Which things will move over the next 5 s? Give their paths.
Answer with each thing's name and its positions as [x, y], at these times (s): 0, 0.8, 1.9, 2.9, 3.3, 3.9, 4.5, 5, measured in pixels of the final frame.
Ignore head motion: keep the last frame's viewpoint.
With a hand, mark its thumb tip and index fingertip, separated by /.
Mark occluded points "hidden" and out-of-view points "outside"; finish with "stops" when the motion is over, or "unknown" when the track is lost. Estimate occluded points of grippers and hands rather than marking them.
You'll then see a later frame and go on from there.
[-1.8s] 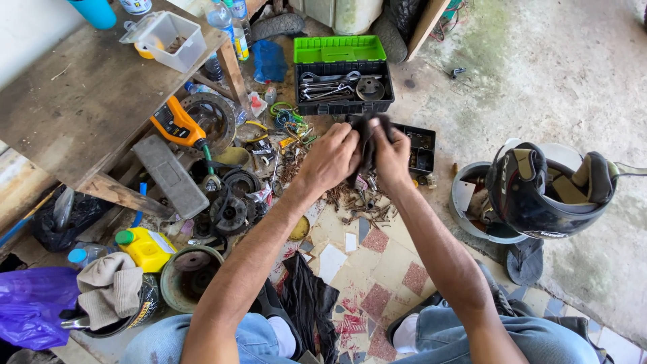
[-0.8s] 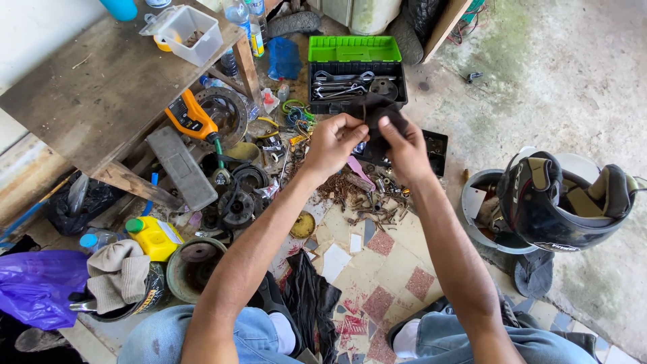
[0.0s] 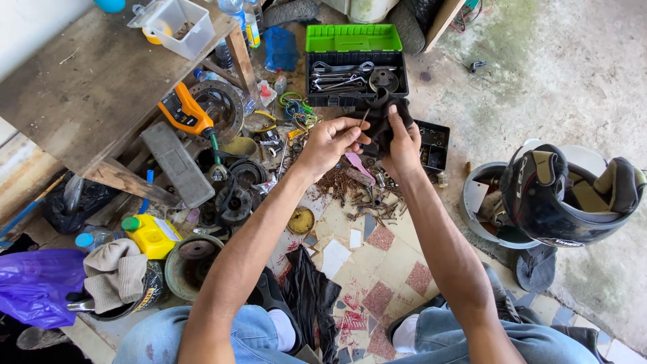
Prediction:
black cloth: [382, 121] [342, 151] [311, 164] stops
thin rusty nail: [364, 118] [322, 131] [339, 128] [220, 24] [188, 16] [194, 31] hidden hidden
left hand: [359, 131]/[368, 127] [321, 137]/[326, 139] [332, 137]/[333, 127] [209, 32]/[206, 25] [178, 21]/[171, 12] [184, 30]/[165, 2] [266, 26]/[258, 2] [343, 53]/[328, 56]
right hand: [394, 109]/[383, 111] [339, 143]/[342, 145] [353, 125]/[349, 121] [235, 16]/[234, 14] [204, 14]/[204, 13] [225, 26]/[227, 23] [301, 20]/[302, 16] [377, 47]/[378, 44]

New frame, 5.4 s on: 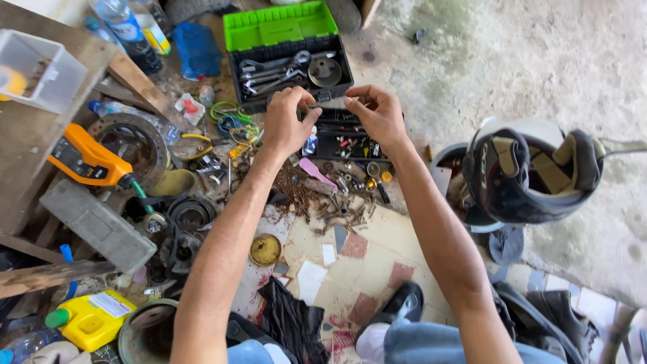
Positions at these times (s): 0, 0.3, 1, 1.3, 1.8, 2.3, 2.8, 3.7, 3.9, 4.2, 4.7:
long metal bolt: hidden hidden hidden hidden hidden hidden hidden [330, 146] [317, 148] [298, 159] [307, 154]
worn brown rectangular block: [319, 186] [319, 186] [319, 186] [319, 186] [319, 186] [319, 186] [319, 186] [319, 186] [319, 186] [315, 172] [340, 144]
left hand: [319, 112]/[309, 103] [331, 134]/[325, 129] [337, 173]/[334, 170] [333, 182]/[333, 178] [348, 190]/[348, 183] [342, 183]/[342, 178] [331, 179]/[331, 175] [326, 148]/[326, 149] [314, 156]/[315, 151] [296, 167]/[299, 162] [306, 160]/[308, 156]
right hand: [347, 99]/[347, 95] [364, 122]/[365, 119] [364, 165]/[366, 162] [362, 178]/[361, 175] [370, 205]/[378, 207] [348, 190]/[354, 189] [355, 176]/[353, 177] [338, 141]/[340, 143] [322, 142]/[322, 145] [318, 176]/[319, 163] [345, 158]/[351, 152]

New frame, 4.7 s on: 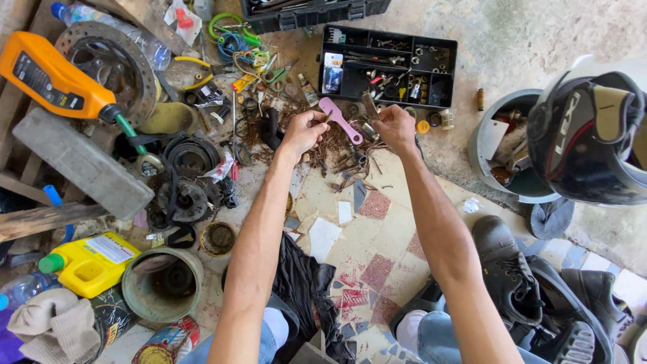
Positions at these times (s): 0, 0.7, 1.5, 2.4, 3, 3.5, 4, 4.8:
long metal bolt: [328, 117] [341, 100] [316, 91] [341, 76] [378, 53] [372, 50] [365, 45] [356, 49]
pink brush: [339, 118] [339, 118] [362, 105] [397, 77] [469, 102] [417, 99] [421, 78] [398, 62]
worn brown rectangular block: [370, 106] [386, 117] [403, 129] stops
left hand: [326, 126]/[329, 121] [343, 108]/[345, 106] [314, 102]/[321, 99] [343, 68]/[362, 34] [367, 69]/[390, 51] [370, 79]/[393, 57] [345, 59]/[374, 33] [341, 71]/[355, 50]
right hand: [374, 123]/[382, 116] [374, 127]/[377, 122] [363, 122]/[362, 119] [384, 58]/[391, 84] [460, 70]/[435, 116] [409, 93]/[408, 111] [415, 85]/[410, 109] [396, 74]/[391, 97]

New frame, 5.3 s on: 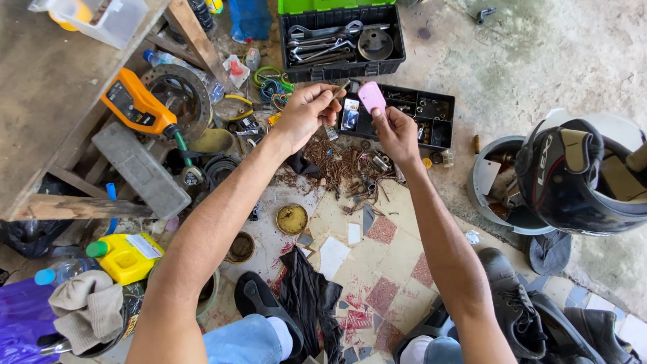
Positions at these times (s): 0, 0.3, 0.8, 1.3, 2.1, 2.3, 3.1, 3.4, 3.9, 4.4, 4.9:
black cloth: [301, 164] [301, 164] [301, 164] [311, 149] [396, 100] [420, 86] [397, 93] [397, 94] [418, 85] [413, 70] [392, 90]
long metal bolt: [341, 90] [322, 98] [288, 115] [299, 104] [383, 62] hidden hidden hidden [401, 62] [396, 66] [390, 71]
pink brush: [374, 103] [366, 118] [354, 155] stops
left hand: [331, 93]/[343, 96] [320, 106]/[322, 100] [288, 122]/[293, 119] [299, 113]/[303, 108] [381, 72]/[384, 71] [410, 52]/[420, 56] [380, 84]/[398, 52] [376, 101]/[394, 58] [385, 65]/[406, 54] [388, 69]/[403, 59] [385, 84]/[387, 65]
right hand: [373, 110]/[377, 126] [370, 132]/[368, 135] [330, 160]/[335, 151] [314, 146]/[319, 148] [397, 85]/[401, 87] [430, 69]/[428, 69] [397, 72]/[407, 67] [399, 72]/[403, 74] [418, 65]/[423, 61] [411, 64]/[414, 37] [403, 67]/[386, 63]

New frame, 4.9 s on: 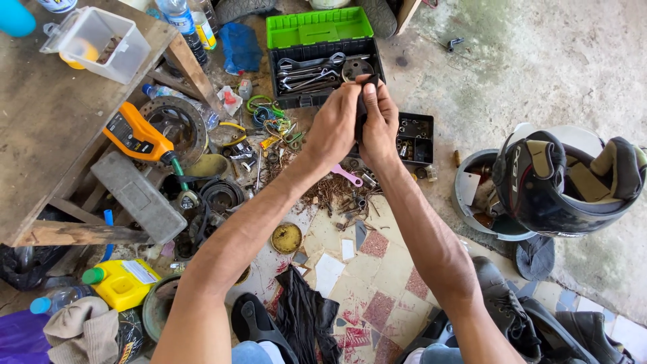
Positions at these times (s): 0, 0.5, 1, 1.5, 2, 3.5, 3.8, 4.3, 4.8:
black cloth: [363, 106] [362, 119] [365, 107] [363, 102] [394, 95] [289, 156] stops
long metal bolt: [362, 90] [358, 93] [345, 95] [352, 97] [359, 99] [276, 124] [286, 98] [354, 93] [391, 101]
left hand: [359, 102]/[359, 85] [350, 101]/[359, 106] [336, 97]/[350, 94] [353, 110]/[367, 103] [353, 112]/[367, 93] [281, 127]/[277, 118] [291, 102]/[288, 94] [346, 97]/[347, 89] [381, 106]/[383, 100]
right hand: [373, 86]/[358, 83] [371, 91]/[360, 94] [378, 87]/[373, 78] [366, 91]/[358, 75] [420, 71]/[398, 72] [297, 126]/[308, 115] [308, 97]/[300, 97] [368, 103]/[368, 91] [394, 109]/[406, 84]

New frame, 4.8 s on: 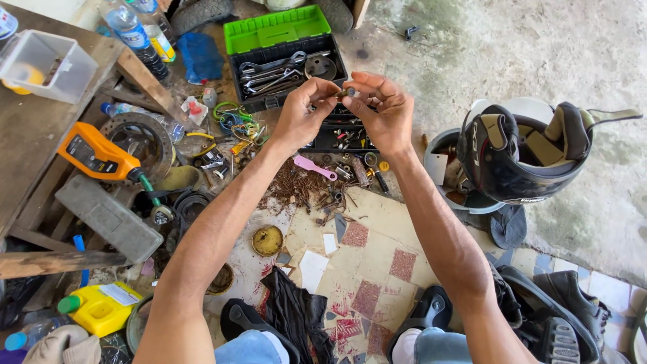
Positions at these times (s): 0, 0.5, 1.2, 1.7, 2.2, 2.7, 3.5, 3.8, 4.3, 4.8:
long metal bolt: [344, 93] [375, 94] [376, 89] [350, 95] [342, 114] [341, 118] hidden hidden hidden hidden
left hand: [336, 99]/[337, 93] [368, 97]/[371, 90] [369, 92]/[371, 87] [342, 95]/[342, 89] [334, 111]/[333, 108] [327, 116]/[326, 110] [322, 102]/[323, 95] [328, 108]/[329, 101] [312, 131]/[313, 127] [324, 194]/[323, 192]
right hand: [347, 100]/[355, 75] [382, 100]/[390, 80] [386, 92]/[391, 80] [360, 99]/[362, 94] [352, 117]/[353, 112] [354, 121]/[354, 113] [375, 98]/[377, 89] [365, 110]/[366, 101] [355, 135]/[357, 129] [344, 163]/[344, 158]

